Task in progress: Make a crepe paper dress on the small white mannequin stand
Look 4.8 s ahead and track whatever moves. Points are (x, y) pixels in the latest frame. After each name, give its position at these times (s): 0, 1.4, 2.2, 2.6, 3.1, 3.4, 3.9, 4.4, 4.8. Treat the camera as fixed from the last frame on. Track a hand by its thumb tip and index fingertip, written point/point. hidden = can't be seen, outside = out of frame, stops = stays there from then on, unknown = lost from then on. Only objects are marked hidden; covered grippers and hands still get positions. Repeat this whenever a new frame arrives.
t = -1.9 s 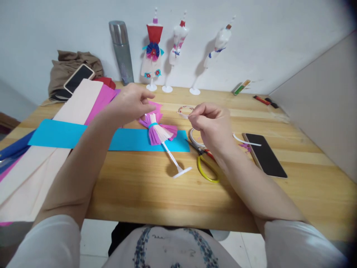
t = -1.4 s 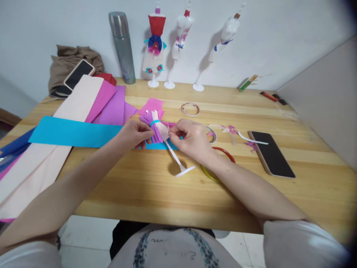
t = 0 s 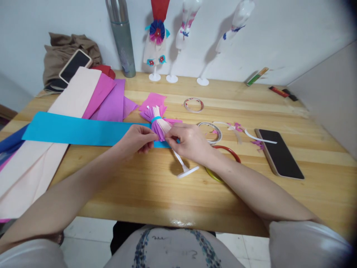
left hand: (158, 136)/(154, 144) (160, 129)/(152, 141) (161, 129)/(149, 136) (162, 133)/(153, 138) stops
right hand: (169, 137)/(168, 142) (167, 138)/(167, 142) (167, 138)/(166, 142) (166, 137)/(165, 141) (165, 139)/(166, 141) (163, 141)/(165, 140) (168, 135)/(163, 133) (170, 141)/(166, 143) (167, 143)/(166, 147)

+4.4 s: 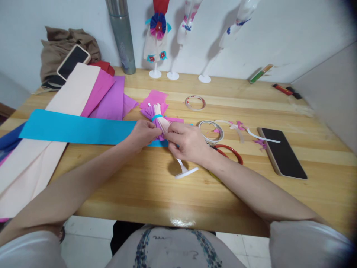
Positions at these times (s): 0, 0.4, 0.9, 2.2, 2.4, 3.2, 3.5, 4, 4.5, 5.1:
right hand: (170, 139)/(166, 142) (168, 142)/(167, 146) (165, 138)/(164, 137) (169, 135)/(163, 135) (171, 137)/(164, 133) (168, 131)/(169, 135) (169, 129)/(169, 134) (167, 134)/(166, 137) (166, 133)/(166, 138) (169, 134)/(164, 139)

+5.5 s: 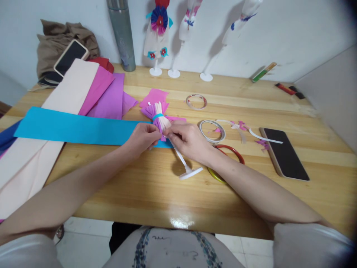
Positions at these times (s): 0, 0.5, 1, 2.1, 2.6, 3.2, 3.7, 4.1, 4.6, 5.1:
left hand: (159, 136)/(158, 142) (161, 133)/(159, 140) stops
right hand: (171, 135)/(162, 139) (171, 138)/(164, 142) (179, 129)/(172, 135) (177, 131)/(170, 133) (171, 135)/(171, 139) (173, 136)/(172, 140) (172, 134)/(176, 138) stops

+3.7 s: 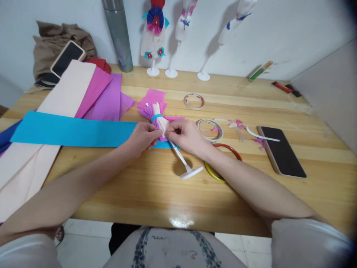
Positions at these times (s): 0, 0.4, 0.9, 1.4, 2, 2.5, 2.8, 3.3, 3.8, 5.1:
left hand: (162, 131)/(157, 140) (162, 131)/(158, 140) (162, 131)/(157, 140) (161, 132)/(157, 140) (161, 132)/(156, 139) (163, 135)/(156, 139) (161, 134)/(157, 139) (160, 136)/(158, 142) (160, 136)/(158, 141) (162, 135)/(168, 135)
right hand: (169, 134)/(174, 138) (169, 134)/(174, 138) (168, 134)/(172, 138) (169, 132)/(174, 137) (169, 136)/(173, 137) (169, 138)/(170, 138) (169, 138)/(169, 140) (168, 138)/(167, 139) (171, 136)/(166, 140) (175, 153)/(186, 157)

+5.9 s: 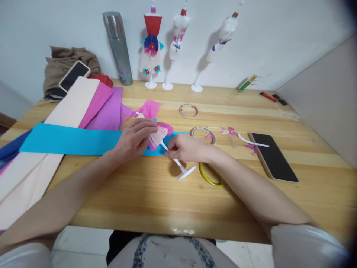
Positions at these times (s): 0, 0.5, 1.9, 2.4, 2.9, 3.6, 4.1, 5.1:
small white mannequin with pink and cream pleated paper dress: (158, 137) (150, 140) (150, 149) stops
white double-sided tape roll: hidden hidden hidden hidden (200, 138) (199, 115) (198, 119) (191, 115)
left hand: (149, 135)/(159, 136) (132, 128)/(140, 133) (141, 139)/(145, 144) (148, 146)/(146, 149) (152, 139)/(142, 148) (197, 125)/(204, 120) (187, 116)/(196, 115) (183, 109)/(187, 103)
right hand: (167, 154)/(178, 156) (158, 160)/(172, 163) (167, 150)/(174, 154) (157, 148)/(157, 147) (208, 144)/(211, 142) (208, 117)/(205, 118) (195, 104)/(195, 114) (202, 121)/(196, 122)

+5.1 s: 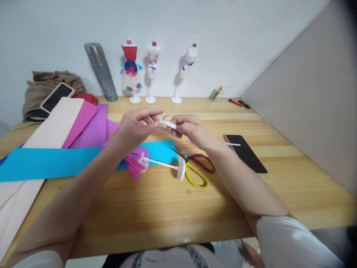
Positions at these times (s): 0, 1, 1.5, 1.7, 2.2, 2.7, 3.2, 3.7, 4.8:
white double-sided tape roll: (169, 127) (161, 141) (171, 132) (171, 133) (170, 128) (169, 127) (170, 132) (176, 123) (183, 121)
left hand: (161, 123)/(164, 117) (146, 144)/(150, 151) (159, 133)/(165, 129) (164, 133)/(169, 135) (155, 129)/(156, 135) (152, 128)/(154, 135) (154, 135)/(152, 138) (162, 129)/(162, 128) (171, 138)/(172, 137)
right hand: (178, 132)/(173, 133) (168, 143)/(163, 145) (184, 130)/(182, 130) (182, 131)/(179, 132) (178, 130)/(177, 133) (178, 129)/(178, 132) (178, 128)/(179, 133) (188, 116)/(193, 120) (189, 119)/(192, 123)

